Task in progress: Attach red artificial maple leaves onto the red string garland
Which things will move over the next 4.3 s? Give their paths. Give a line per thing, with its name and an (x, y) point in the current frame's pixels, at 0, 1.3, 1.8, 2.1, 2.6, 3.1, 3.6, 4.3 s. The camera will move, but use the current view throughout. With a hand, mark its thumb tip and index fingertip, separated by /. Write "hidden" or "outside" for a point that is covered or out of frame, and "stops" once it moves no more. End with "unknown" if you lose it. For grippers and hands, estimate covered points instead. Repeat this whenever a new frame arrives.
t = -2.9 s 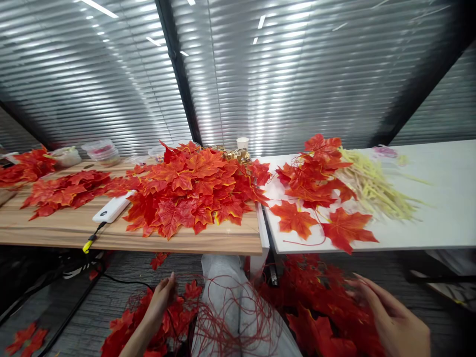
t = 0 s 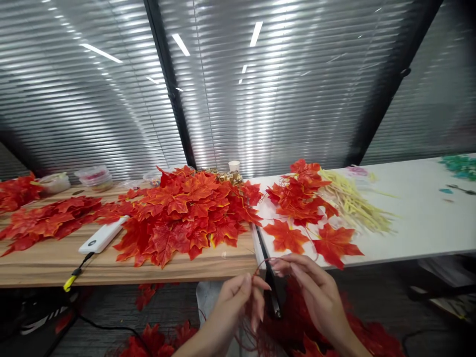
red garland string: (257, 273) hidden hidden hidden (251, 326) (249, 314) (252, 331) (252, 343)
red maple leaf sprig with yellow stem: hidden hidden (177, 179) (200, 174) (263, 254) (262, 264) (266, 272) (270, 281)
left hand: (252, 273)/(269, 289) (202, 228)/(207, 230) (177, 180)/(176, 182) (183, 191)/(185, 194) (246, 262)/(243, 279) (247, 268)/(246, 279) (254, 274)/(248, 284) (251, 275)/(252, 287)

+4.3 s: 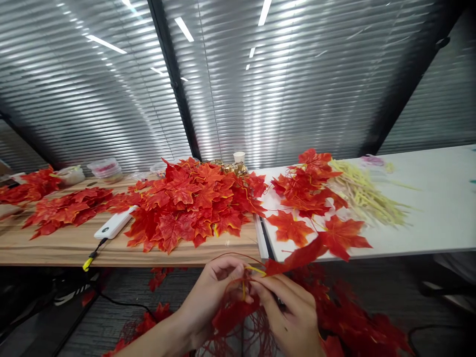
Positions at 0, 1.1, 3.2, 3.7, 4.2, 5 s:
red garland string: (249, 325) (249, 323) hidden (208, 302) (207, 296) (223, 318)
red maple leaf sprig with yellow stem: (269, 270) (268, 270) (291, 296) (297, 308) (275, 291) (231, 255)
left hand: (250, 263)/(251, 274) (250, 268)/(249, 277) (258, 335)/(265, 342) (255, 337)/(255, 347) (232, 289)/(229, 302) (222, 254)/(216, 261)

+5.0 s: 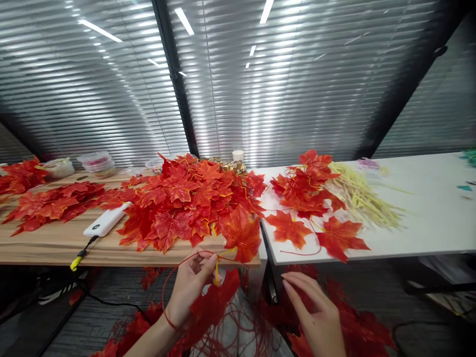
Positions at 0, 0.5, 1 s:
red garland string: (223, 322) (223, 292) (256, 291)
red maple leaf sprig with yellow stem: (231, 256) (286, 293) (334, 289)
left hand: (222, 255)/(215, 261) (264, 290)/(254, 298) (235, 271)/(250, 296)
right hand: (288, 286)/(282, 282) (262, 299)/(254, 286) (308, 301)/(299, 278)

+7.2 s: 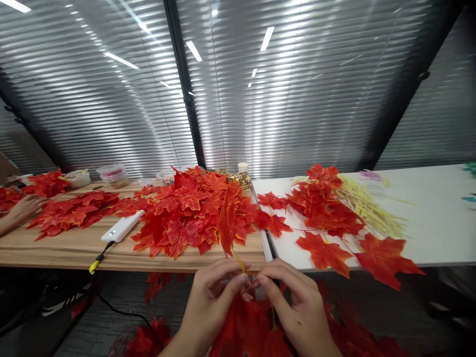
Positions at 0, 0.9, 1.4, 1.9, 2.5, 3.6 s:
red garland string: (257, 288) (253, 290) (230, 343) (230, 345) (223, 337) (233, 334)
red maple leaf sprig with yellow stem: (237, 266) (247, 273) (259, 275) (262, 274) (249, 271) (266, 282)
left hand: (251, 279)/(256, 281) (252, 282)/(252, 298) (257, 283)/(257, 297) (257, 280)/(260, 302) (253, 279)/(250, 288) (244, 269)/(260, 279)
right hand: (261, 276)/(256, 288) (260, 280)/(257, 293) (264, 282)/(261, 296) (263, 283)/(263, 300) (255, 280)/(255, 300) (276, 266)/(274, 284)

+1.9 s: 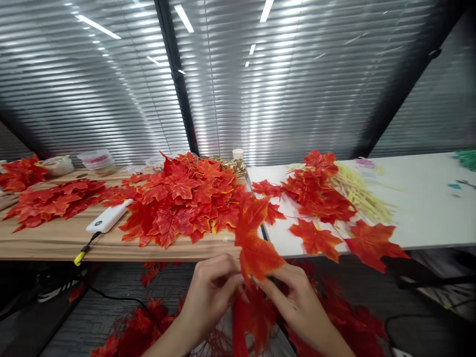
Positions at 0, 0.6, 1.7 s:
red garland string: (219, 339) (212, 331) (223, 326)
red maple leaf sprig with yellow stem: (254, 266) (241, 263) (258, 272)
left hand: (249, 272)/(251, 293) (244, 271)/(241, 280) (235, 261)/(252, 269)
right hand: (255, 275)/(254, 291) (246, 272)/(246, 291) (269, 256)/(266, 273)

